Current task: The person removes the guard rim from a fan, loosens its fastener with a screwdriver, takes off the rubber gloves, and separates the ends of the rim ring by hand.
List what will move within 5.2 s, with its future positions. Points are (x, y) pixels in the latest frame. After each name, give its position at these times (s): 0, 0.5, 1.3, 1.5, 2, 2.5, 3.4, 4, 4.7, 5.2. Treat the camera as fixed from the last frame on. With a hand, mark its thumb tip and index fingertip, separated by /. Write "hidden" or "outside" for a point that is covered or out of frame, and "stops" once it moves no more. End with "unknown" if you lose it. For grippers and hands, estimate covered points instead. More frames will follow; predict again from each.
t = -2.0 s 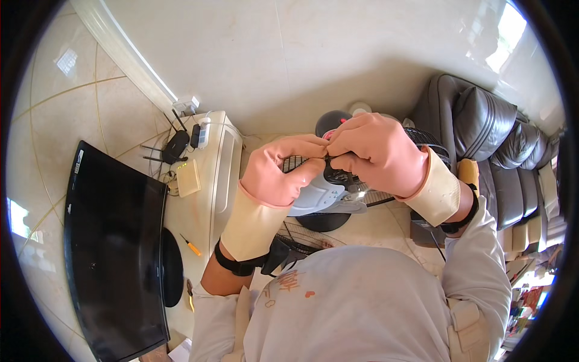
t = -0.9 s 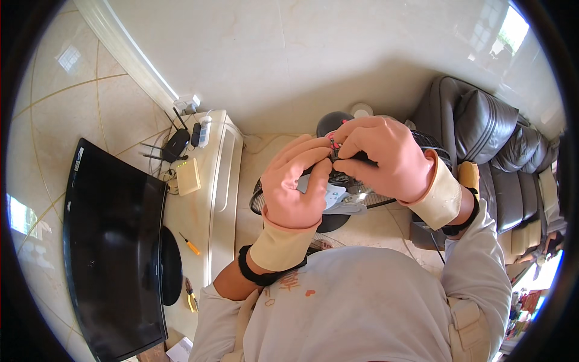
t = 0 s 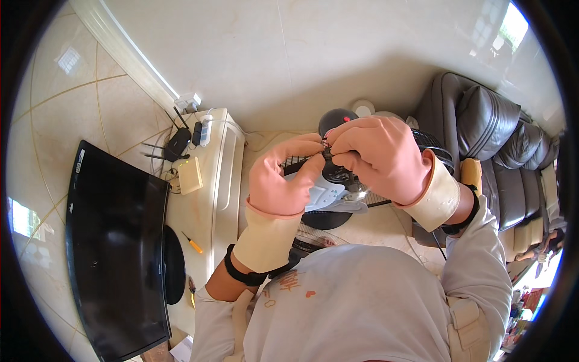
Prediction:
left hand: (317, 159)/(320, 145) (318, 163)/(319, 152) (318, 163)/(321, 155) (316, 160)/(320, 150) (306, 158)/(306, 152) (311, 153)/(312, 148) (311, 151)/(310, 146) (310, 153)/(315, 141) (309, 162)/(306, 154) (314, 157)/(312, 150)
right hand: (342, 153)/(345, 150) (341, 157)/(346, 151) (340, 157)/(339, 145) (338, 157)/(338, 148) (340, 151)/(350, 154) (342, 150)/(338, 145) (334, 152)/(337, 151) (337, 156)/(333, 147) (332, 162)/(321, 148) (335, 160)/(328, 149)

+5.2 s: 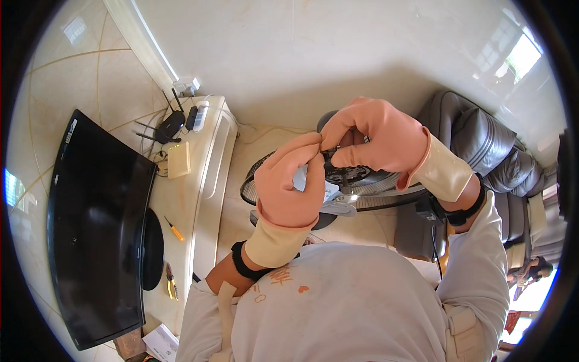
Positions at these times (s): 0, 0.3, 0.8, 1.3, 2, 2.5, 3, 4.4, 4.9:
left hand: (315, 153)/(315, 145) (315, 154)/(313, 148) (314, 155)/(316, 152) (316, 158)/(318, 150) (319, 157)/(321, 145) (321, 158)/(325, 154) (318, 159)/(318, 151) (316, 158)/(313, 152) (308, 155)/(312, 146)
right hand: (337, 158)/(331, 147) (336, 159)/(332, 148) (336, 161)/(341, 153) (338, 159)/(342, 152) (339, 161)/(346, 152) (340, 160)/(345, 149) (339, 160)/(345, 152) (339, 153)/(325, 144) (340, 152)/(329, 145)

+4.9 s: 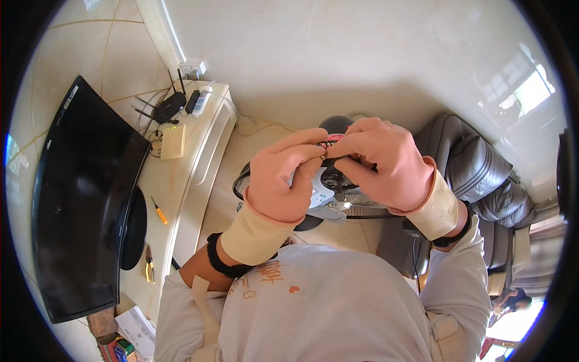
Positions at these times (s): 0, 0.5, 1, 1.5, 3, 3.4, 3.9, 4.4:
left hand: (311, 156)/(317, 147) (325, 160)/(328, 154) (319, 155)/(318, 152) (315, 165)/(322, 159) (323, 163)/(327, 156) (328, 166)/(328, 161) (331, 165)/(334, 159) (327, 161)/(328, 155)
right hand: (343, 158)/(334, 150) (346, 159)/(339, 152) (344, 161)/(336, 152) (344, 162)/(336, 155) (347, 164)/(341, 155) (345, 165)/(341, 155) (347, 165)/(344, 153) (348, 168)/(352, 159)

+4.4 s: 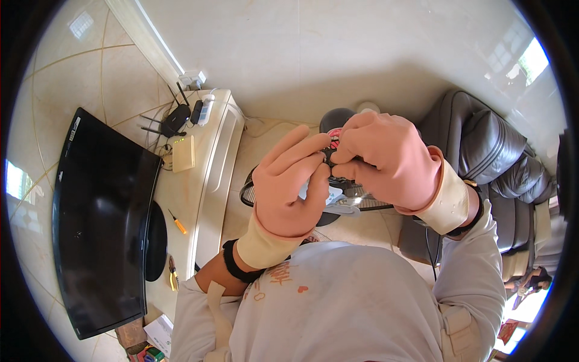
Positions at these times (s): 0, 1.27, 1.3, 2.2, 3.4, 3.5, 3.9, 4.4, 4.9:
left hand: (320, 163)/(319, 157) (322, 163)/(325, 153) (322, 162)/(324, 153) (314, 161)/(315, 145) (317, 159)/(325, 149) stops
right hand: (341, 168)/(343, 159) (349, 161)/(343, 151) (350, 159)/(343, 151) (344, 157)/(338, 152) (351, 162)/(344, 153) stops

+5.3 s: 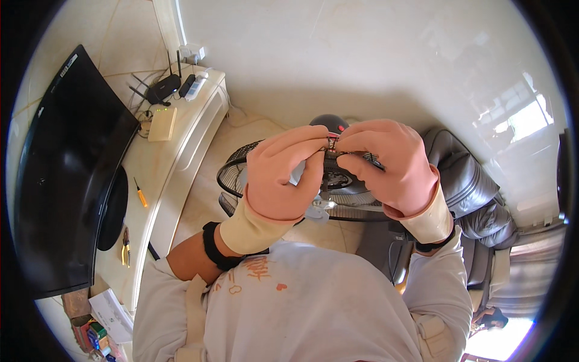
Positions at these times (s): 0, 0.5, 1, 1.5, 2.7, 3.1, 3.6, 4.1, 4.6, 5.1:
left hand: (317, 150)/(324, 139) (314, 155)/(322, 141) (310, 156)/(316, 141) (305, 152)/(311, 136) (305, 152)/(315, 142) (308, 151)/(317, 139) (307, 153)/(317, 138) (309, 154)/(318, 139) (320, 154)/(323, 141) (327, 150)/(328, 136)
right hand: (346, 157)/(345, 149) (346, 159)/(346, 146) (346, 156)/(345, 146) (347, 156)/(345, 144) (335, 154)/(334, 144) (336, 152)/(337, 142) (337, 152)/(340, 146) stops

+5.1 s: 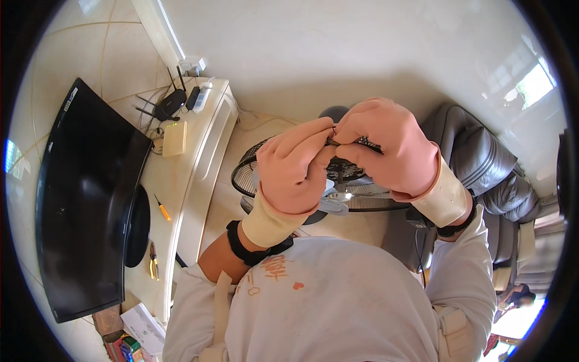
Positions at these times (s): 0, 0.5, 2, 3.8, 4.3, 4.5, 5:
black fan guard rim ring: (337, 163) (338, 165) (324, 176) (331, 175) (329, 180) (327, 183) (322, 191)
left hand: (332, 144)/(330, 129) (336, 144)/(330, 132) (333, 145)/(331, 129) (368, 118)/(358, 109) unknown
right hand: (347, 148)/(346, 141) (351, 145)/(350, 139) (377, 145)/(367, 120) (251, 222)/(245, 214) (228, 212)/(224, 206) (226, 212)/(222, 207) (231, 233)/(226, 227)

